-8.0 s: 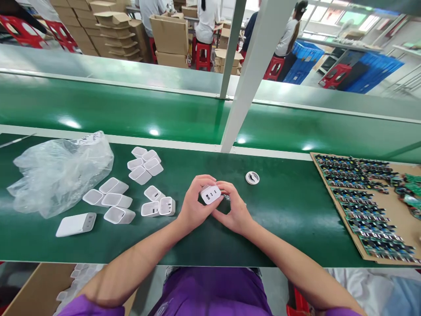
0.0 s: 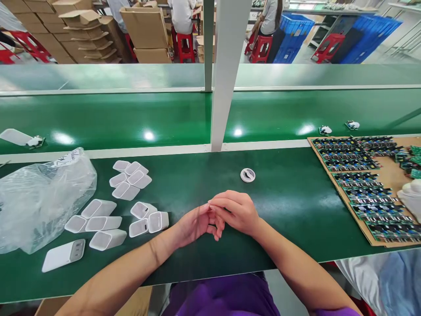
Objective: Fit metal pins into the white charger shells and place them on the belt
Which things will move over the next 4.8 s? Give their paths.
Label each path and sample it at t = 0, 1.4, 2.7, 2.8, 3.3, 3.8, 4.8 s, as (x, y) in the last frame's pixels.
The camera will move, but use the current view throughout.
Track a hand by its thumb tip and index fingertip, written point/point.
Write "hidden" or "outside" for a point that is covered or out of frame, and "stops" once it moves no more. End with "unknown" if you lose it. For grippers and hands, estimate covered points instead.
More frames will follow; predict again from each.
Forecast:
left hand: (212, 202)/(221, 222) (215, 193)/(222, 202) (250, 203)/(264, 212) (237, 211)/(253, 220) (205, 210)/(219, 223) (201, 211)/(200, 224) (191, 209)/(195, 217)
right hand: (215, 205)/(209, 206) (208, 192)/(209, 193) (203, 217)/(201, 212) (212, 220)/(206, 216) (229, 195)/(228, 196) (218, 208)/(215, 212) (245, 179)/(240, 178)

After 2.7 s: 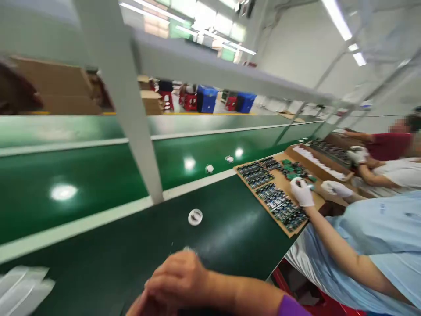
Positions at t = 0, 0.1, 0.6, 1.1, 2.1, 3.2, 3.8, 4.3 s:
white charger shell: outside outside outside outside hidden (142, 276) (156, 280) (159, 274)
left hand: (205, 251)/(220, 255) (193, 269)/(212, 271) (150, 296)/(171, 303) (140, 304)/outside (127, 308)/outside (145, 287)/(136, 271) (168, 277)/(158, 263) (165, 282)/(157, 261)
right hand: (152, 305)/(150, 298) (160, 306)/(152, 303) (174, 261)/(174, 262) (163, 286)/(160, 292) (190, 231)/(186, 232) (165, 266)/(162, 264) (165, 271)/(161, 275) (171, 263)/(165, 269)

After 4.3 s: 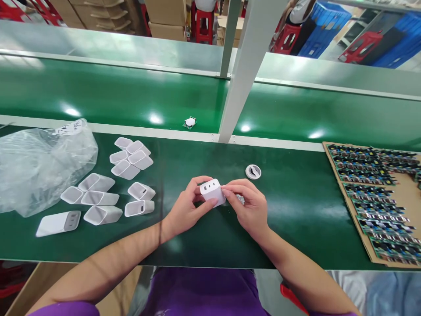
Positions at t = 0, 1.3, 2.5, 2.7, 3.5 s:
white charger shell: (212, 192) (206, 198) (203, 200) (202, 200) (186, 125)
left hand: (216, 200)/(212, 182) (210, 196)/(213, 184) (211, 205)/(210, 191) (210, 206)/(209, 190) (185, 163)/(189, 162)
right hand: (226, 190)/(221, 191) (216, 196)/(212, 188) (213, 205)/(209, 203) (218, 205)/(217, 190) (194, 135)/(194, 119)

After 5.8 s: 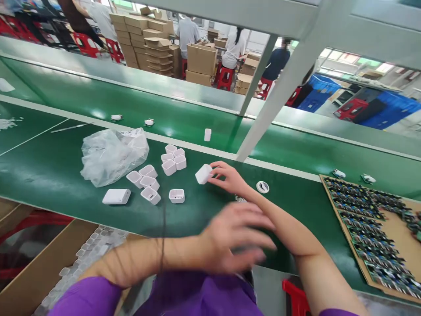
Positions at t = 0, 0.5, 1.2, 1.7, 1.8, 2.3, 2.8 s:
white charger shell: (204, 174) (224, 174) (227, 188) (231, 200) (230, 198) stops
right hand: (208, 180)/(207, 179) (241, 189)/(236, 187) (245, 185)/(241, 185) (240, 187)/(236, 187) (240, 188)/(236, 187) (239, 189)/(235, 189) (242, 191)/(239, 190)

